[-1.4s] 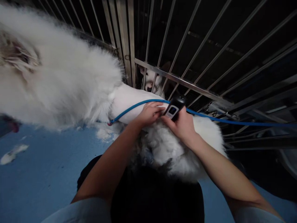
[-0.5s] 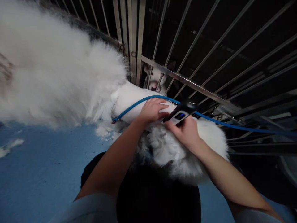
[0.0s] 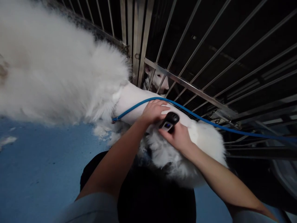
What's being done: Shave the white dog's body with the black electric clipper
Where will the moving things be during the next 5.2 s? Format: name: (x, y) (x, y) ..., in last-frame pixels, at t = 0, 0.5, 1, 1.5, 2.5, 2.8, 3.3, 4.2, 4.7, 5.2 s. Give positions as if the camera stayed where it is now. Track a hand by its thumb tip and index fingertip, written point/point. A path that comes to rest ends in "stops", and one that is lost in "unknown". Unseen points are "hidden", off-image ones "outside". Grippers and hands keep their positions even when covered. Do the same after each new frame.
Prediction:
black electric clipper: (169, 122) (177, 121) (173, 130) (171, 139) (153, 148) (153, 146) (179, 144) (186, 124) (189, 123) (173, 133)
left hand: (169, 115)/(170, 109) (171, 115)/(171, 109) (172, 116)/(171, 109) (173, 115)/(172, 109) (175, 116)/(173, 110) (175, 115)/(173, 110) (178, 119)/(175, 112) (179, 116)/(176, 112) (181, 113)/(175, 111) (184, 114)/(175, 110)
right hand: (161, 127)/(168, 119) (161, 129)/(167, 124) (162, 134)/(166, 126) (161, 138)/(163, 130) (161, 146)/(158, 138) (158, 145)/(157, 137) (168, 146)/(170, 134) (176, 132)/(182, 124) (174, 132)/(182, 123) (171, 137)/(176, 128)

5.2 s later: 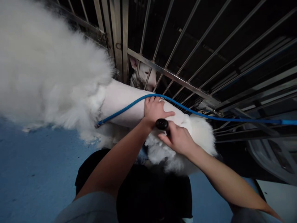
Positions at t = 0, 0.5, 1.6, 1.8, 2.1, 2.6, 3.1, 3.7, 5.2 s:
black electric clipper: (163, 126) (171, 118) (181, 112) (187, 115) (188, 116) (190, 107) (185, 114) (191, 111) (181, 121)
left hand: (173, 107)/(164, 104) (170, 108)/(162, 103) (168, 109)/(161, 105) (167, 109)/(161, 105) (167, 110)/(163, 106) (170, 112)/(166, 107) (169, 110)/(165, 105) (170, 108)/(165, 103) (170, 106)/(164, 102)
right hand: (161, 130)/(166, 121) (159, 130)/(165, 119) (175, 124)/(176, 116) (178, 125)/(177, 117) (182, 124)/(180, 117) (182, 119)/(185, 112) (178, 122)/(182, 114) (180, 120)/(186, 114) (171, 125)/(177, 118)

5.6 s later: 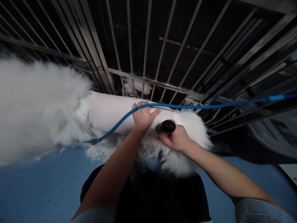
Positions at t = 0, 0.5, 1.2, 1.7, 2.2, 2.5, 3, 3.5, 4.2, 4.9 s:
black electric clipper: (166, 128) (175, 112) (172, 118) (158, 137) (172, 125) (167, 139) (172, 116) (192, 108) (167, 110) (167, 106)
left hand: (158, 108)/(153, 107) (159, 108)/(153, 106) (159, 108)/(153, 106) (159, 109)/(153, 107) (159, 108)/(154, 106) (159, 109)/(153, 107) (159, 108)/(153, 107) (161, 110)/(159, 108) (158, 109)/(155, 106) (157, 109)/(155, 107)
right hand: (157, 131)/(161, 125) (160, 124)/(166, 117) (159, 128)/(165, 123) (154, 138)/(158, 130) (158, 134)/(161, 125) (159, 141)/(160, 131) (160, 130)/(162, 122) (182, 115)/(186, 107) (165, 125)/(166, 115) (163, 120)/(164, 111)

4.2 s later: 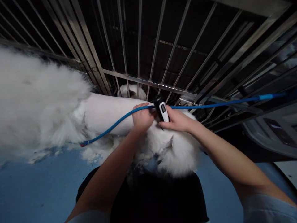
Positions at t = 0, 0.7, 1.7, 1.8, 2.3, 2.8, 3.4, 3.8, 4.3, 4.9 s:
black electric clipper: (161, 110) (162, 107) (160, 107) (163, 111) (165, 110) (168, 117) (180, 125) (187, 133) (175, 139) (180, 150)
left hand: (154, 110)/(151, 107) (153, 110)/(151, 108) (151, 109)/(150, 108) (152, 109)/(150, 109) (151, 108)/(149, 107) (152, 108)/(149, 107) (152, 108)/(149, 106) (159, 113)/(155, 109) (165, 120)/(158, 111) (164, 120)/(157, 110)
right hand: (160, 125)/(161, 115) (158, 120)/(159, 111) (157, 121)/(158, 111) (158, 123)/(158, 114) (157, 122)/(160, 112) (157, 127)/(161, 120) (162, 131)/(166, 126) (168, 135)/(175, 130) (161, 141)/(169, 134) (161, 144)/(167, 139)

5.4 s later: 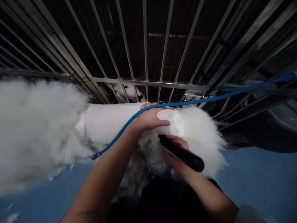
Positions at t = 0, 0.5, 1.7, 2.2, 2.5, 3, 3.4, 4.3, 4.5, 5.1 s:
black electric clipper: (180, 152) (175, 154) (168, 146) (164, 154) (160, 152) (160, 163) (158, 173) (149, 160) (156, 169) (157, 163)
right hand: (165, 148)/(172, 141) (161, 149)/(167, 140) (156, 144)/(162, 138) (149, 151)/(153, 143) (149, 151)/(152, 142) (149, 153)/(152, 146) (149, 154)/(150, 152) (144, 153)/(144, 150) (144, 154)/(145, 151) (149, 158)/(151, 151)

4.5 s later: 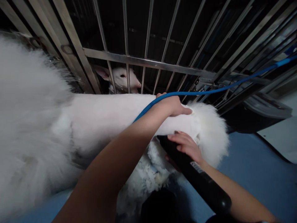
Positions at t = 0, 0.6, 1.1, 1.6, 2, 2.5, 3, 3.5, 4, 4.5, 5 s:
black electric clipper: (190, 170) (194, 161) (222, 156) (200, 154) (191, 167) (198, 170) (198, 166) (173, 167) (207, 159) (211, 163) (234, 155)
left hand: (194, 112)/(176, 107) (195, 111)/(177, 106) (194, 111)/(177, 107) (195, 111)/(178, 107) (196, 109)/(177, 106) (194, 108)/(176, 103) (195, 107)/(178, 102) (195, 107)/(177, 101) (194, 106)/(177, 102) (192, 106)/(176, 99) (191, 105)/(175, 101)
right hand: (164, 155)/(167, 151) (176, 157)/(181, 148) (184, 151)/(192, 142) (180, 152)/(188, 145) (174, 156)/(178, 149) (172, 155)/(176, 151) (170, 154)/(176, 149) (168, 154)/(167, 152) (180, 154)/(188, 146) (187, 156)/(192, 145) (195, 154)/(202, 143)

